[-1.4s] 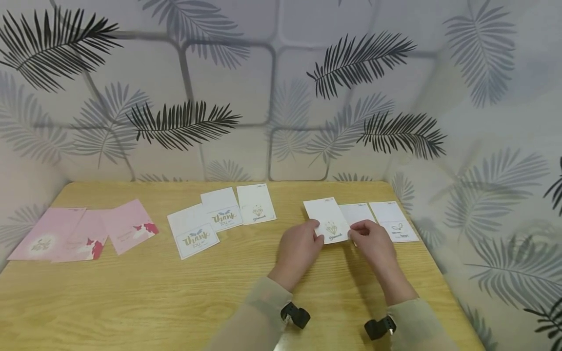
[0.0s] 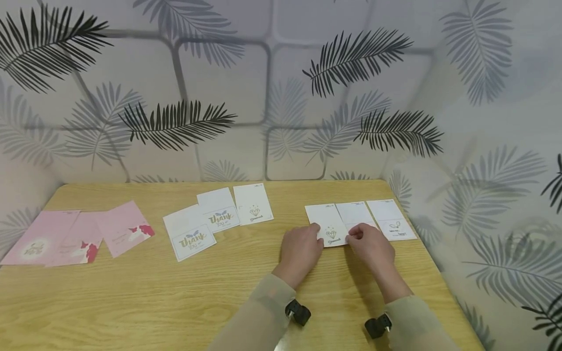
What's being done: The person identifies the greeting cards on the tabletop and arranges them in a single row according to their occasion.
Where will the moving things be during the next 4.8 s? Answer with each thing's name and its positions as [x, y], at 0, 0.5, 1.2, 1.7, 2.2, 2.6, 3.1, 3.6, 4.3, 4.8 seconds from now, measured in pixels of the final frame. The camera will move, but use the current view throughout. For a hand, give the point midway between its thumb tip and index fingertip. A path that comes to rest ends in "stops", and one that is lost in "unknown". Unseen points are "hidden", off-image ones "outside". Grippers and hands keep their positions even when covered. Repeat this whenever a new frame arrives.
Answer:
left hand: [318, 232] [317, 235] [317, 236] [317, 237] [317, 236] [312, 224] [289, 218] [264, 214] [249, 210] [247, 209]
right hand: [345, 233] [348, 232] [345, 235] [345, 235] [345, 234] [341, 227] [324, 221] [302, 214] [281, 210] [276, 209]

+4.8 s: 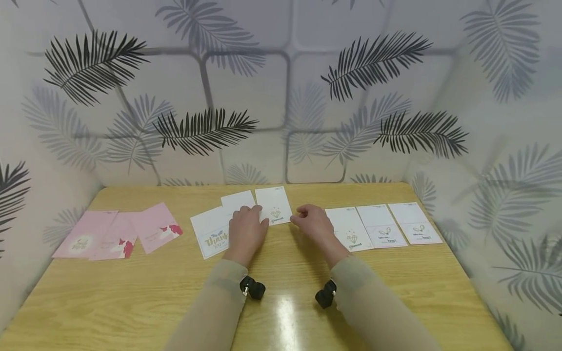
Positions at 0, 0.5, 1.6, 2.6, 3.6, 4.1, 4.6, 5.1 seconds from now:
white card with gold diamond design: [274, 206] [274, 206] [275, 204] [287, 207] [292, 216] [303, 221] [313, 226] [314, 231]
left hand: [267, 210] [267, 212] [266, 212] [271, 211] [281, 222] [293, 226] [304, 231] [304, 236]
right hand: [296, 211] [292, 217] [294, 211] [305, 215] [312, 223] [325, 229] [335, 234] [334, 240]

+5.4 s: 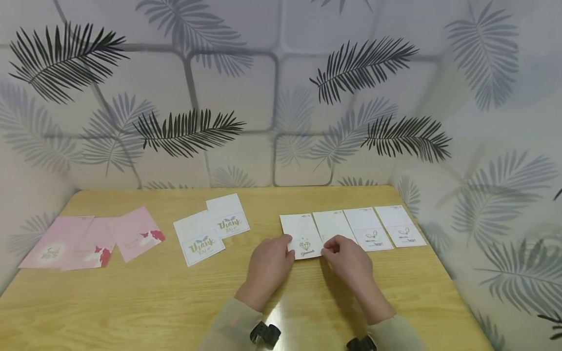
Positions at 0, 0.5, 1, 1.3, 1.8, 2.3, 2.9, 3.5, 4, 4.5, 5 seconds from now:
left hand: [292, 241] [293, 245] [293, 244] [293, 245] [293, 245] [293, 246] [294, 240] [261, 229] [238, 223] [224, 219] [221, 219]
right hand: [323, 245] [323, 245] [323, 247] [323, 247] [323, 248] [324, 247] [323, 242] [299, 235] [273, 227] [253, 221] [250, 219]

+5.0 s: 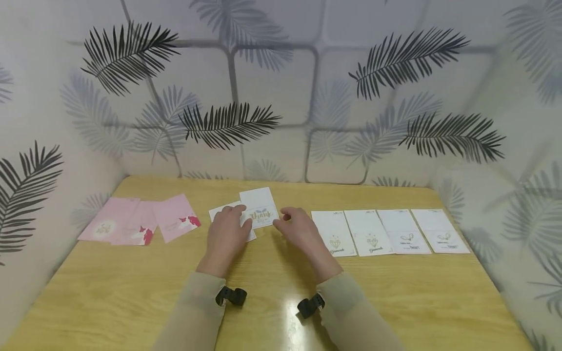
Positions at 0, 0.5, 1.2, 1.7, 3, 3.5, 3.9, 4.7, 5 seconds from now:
white thank-you card with gold lettering: [260, 208] [260, 207] [260, 208] [261, 206] [282, 205] [289, 213] [294, 222] [295, 231] [295, 233]
left hand: [253, 211] [255, 213] [255, 218] [255, 219] [269, 214] [277, 221] [283, 229] [284, 237] [284, 239]
right hand: [280, 213] [282, 219] [280, 215] [279, 213] [300, 213] [309, 223] [314, 232] [314, 239] [313, 241]

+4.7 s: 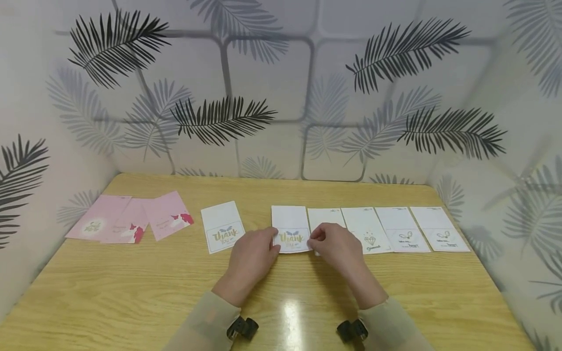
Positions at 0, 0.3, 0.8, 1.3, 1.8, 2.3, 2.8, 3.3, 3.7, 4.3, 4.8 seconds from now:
left hand: [279, 236] [279, 238] [278, 241] [278, 242] [279, 243] [278, 242] [278, 241] [278, 241] [277, 238] [247, 225] [221, 222]
right hand: [310, 238] [309, 239] [307, 241] [307, 242] [306, 241] [310, 239] [309, 238] [308, 238] [306, 234] [273, 228] [253, 227]

